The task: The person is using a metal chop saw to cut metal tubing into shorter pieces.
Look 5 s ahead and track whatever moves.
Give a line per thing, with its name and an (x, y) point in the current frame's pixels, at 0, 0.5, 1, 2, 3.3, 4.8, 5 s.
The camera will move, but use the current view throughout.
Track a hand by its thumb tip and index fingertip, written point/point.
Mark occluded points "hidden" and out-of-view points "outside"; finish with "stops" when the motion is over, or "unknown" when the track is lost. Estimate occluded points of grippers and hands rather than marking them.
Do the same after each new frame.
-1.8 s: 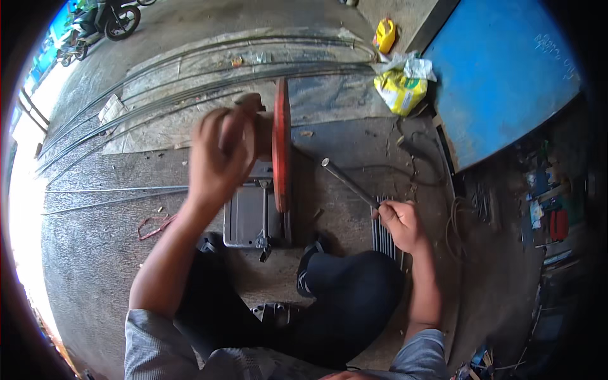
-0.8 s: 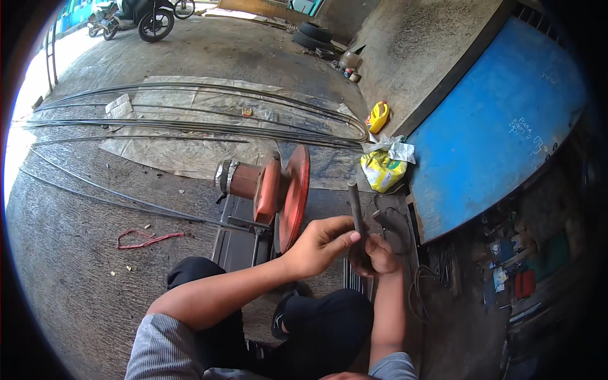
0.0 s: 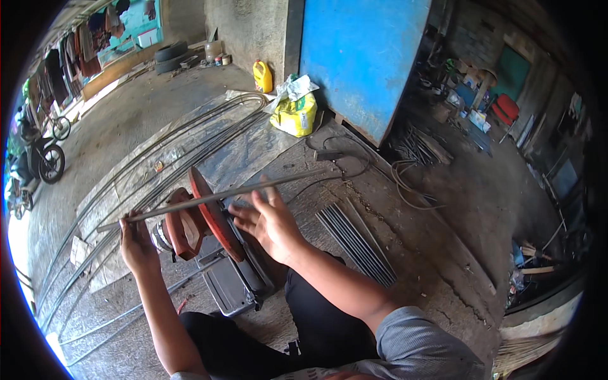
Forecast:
short steel rod: (211, 199) (199, 227) (194, 230) (394, 168) (288, 261) (278, 265) (280, 264)
red chop saw: (207, 218) (207, 218) (207, 218) (207, 218) (197, 237) (196, 242) (197, 242)
left hand: (121, 223)/(127, 214) (130, 232)/(135, 230) (133, 234)/(138, 235) (298, 239)/(305, 234) (169, 257)/(151, 246) (183, 253)/(176, 228) (185, 253)/(178, 228)
right hand: (255, 195)/(250, 186) (214, 236)/(209, 224) (202, 244)/(200, 230) (486, 109)/(467, 89) (283, 253)/(281, 264) (268, 265)/(269, 270) (268, 265)/(270, 267)

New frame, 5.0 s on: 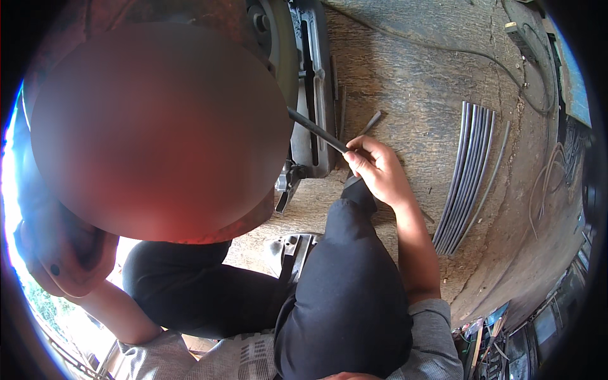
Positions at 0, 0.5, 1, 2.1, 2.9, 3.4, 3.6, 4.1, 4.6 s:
short steel rod: (369, 166) (376, 159) (380, 155) (405, 160) (394, 200) (394, 197) (395, 198) (379, 180) (381, 206)
left hand: (130, 161)/(113, 82) (129, 161)/(113, 87) (129, 161)/(114, 86) (113, 180)/(94, 119) (106, 192)/(85, 141) (105, 195)/(85, 148) (105, 197)/(84, 150) stops
right hand: (347, 155)/(347, 154) (351, 150)/(359, 148) (357, 147)/(366, 140) (394, 158)/(396, 158) (392, 190)/(380, 196) (406, 189)/(387, 208) (408, 190)/(387, 211) (377, 171)/(370, 168) (387, 186)/(371, 204)

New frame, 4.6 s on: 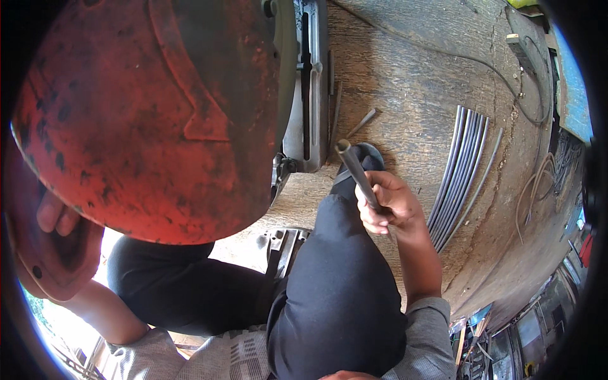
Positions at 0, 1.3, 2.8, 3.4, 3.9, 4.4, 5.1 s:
short steel rod: (375, 204) (380, 153) (393, 152) (411, 144) (435, 141) (489, 304) hidden
red chop saw: (152, 123) (149, 119) (149, 119) (149, 122) (152, 111) (19, 148) (19, 148)
left hand: (93, 190)/(73, 138) (84, 197)/(64, 152) (82, 200)/(61, 159) (86, 199)/(65, 158) (89, 190)/(67, 145) unknown
right hand: (382, 185)/(365, 202) (366, 149)/(363, 145) (364, 146)/(369, 141) (373, 138)/(377, 131) (391, 141)/(386, 131) (489, 315)/(476, 292) unknown

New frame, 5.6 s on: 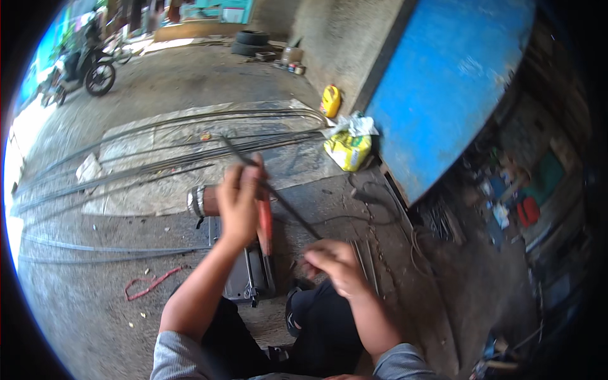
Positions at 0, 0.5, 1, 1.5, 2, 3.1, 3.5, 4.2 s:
short steel rod: (275, 194) (290, 198) (298, 213) (313, 211) (307, 212) (274, 224) (272, 220) (235, 222)
left hand: (253, 168)/(259, 173) (178, 158)/(187, 156) (174, 163)/(183, 161) (215, 178)/(235, 174) (219, 178)/(243, 179) (219, 183)/(239, 187) (192, 176)/(196, 191) (174, 175)/(180, 186)
right hand: (310, 254)/(304, 252) (319, 208)/(300, 197) (315, 222)/(318, 201) (325, 219)/(322, 202) (315, 221)/(319, 206) (286, 229)/(299, 227) (279, 226)/(288, 225) (244, 229)/(251, 224)

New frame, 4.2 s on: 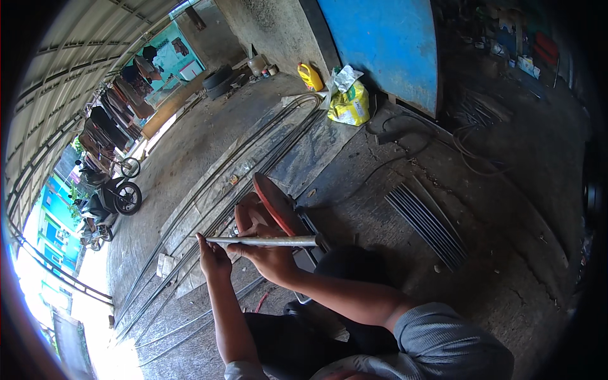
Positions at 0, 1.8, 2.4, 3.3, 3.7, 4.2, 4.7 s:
short steel rod: (247, 241) (228, 228) (260, 205) (397, 203) (407, 250) (410, 243) (413, 242)
left hand: (198, 234)/(207, 238) (195, 240)/(201, 241) (246, 224)/(243, 225) (380, 182)/(384, 188) (395, 229)/(395, 234) (396, 226)/(394, 230) (398, 224)/(396, 227)
right hand: (233, 247)/(238, 241) (298, 196)/(293, 193) (327, 182)/(317, 188) (436, 229)/(428, 224) (424, 269)/(417, 267) (426, 260)/(422, 259) (425, 255)/(422, 255)

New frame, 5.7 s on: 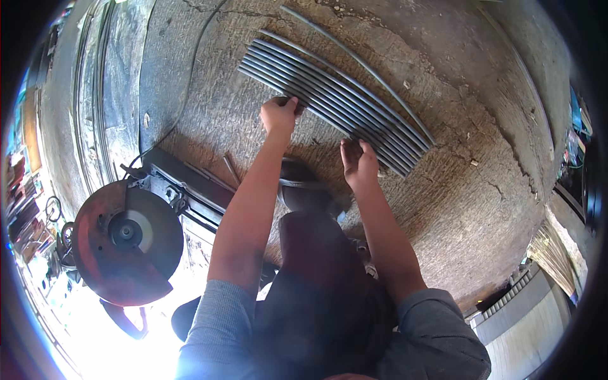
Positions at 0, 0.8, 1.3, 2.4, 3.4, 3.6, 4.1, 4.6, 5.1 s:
short steel rod: (323, 117) (331, 109) (333, 105) (337, 100) stops
bunch of cut steel rods: (334, 103) (341, 94) (344, 92) stops
left hand: (293, 100)/(291, 104) (300, 90)/(299, 95) (306, 85)/(304, 89) (316, 83)/(314, 88) (322, 97)/(315, 92) (311, 91)/(306, 86) (274, 74)/(259, 65) (284, 80)/(267, 60) (286, 82)/(269, 58)
right hand: (362, 142)/(353, 139) (368, 135)/(359, 132) (372, 130)/(364, 127) (365, 116)/(368, 103) (400, 88)/(400, 76) (405, 94)/(406, 83) (437, 157)/(441, 151) (422, 168)/(426, 160) (419, 167)/(425, 160)

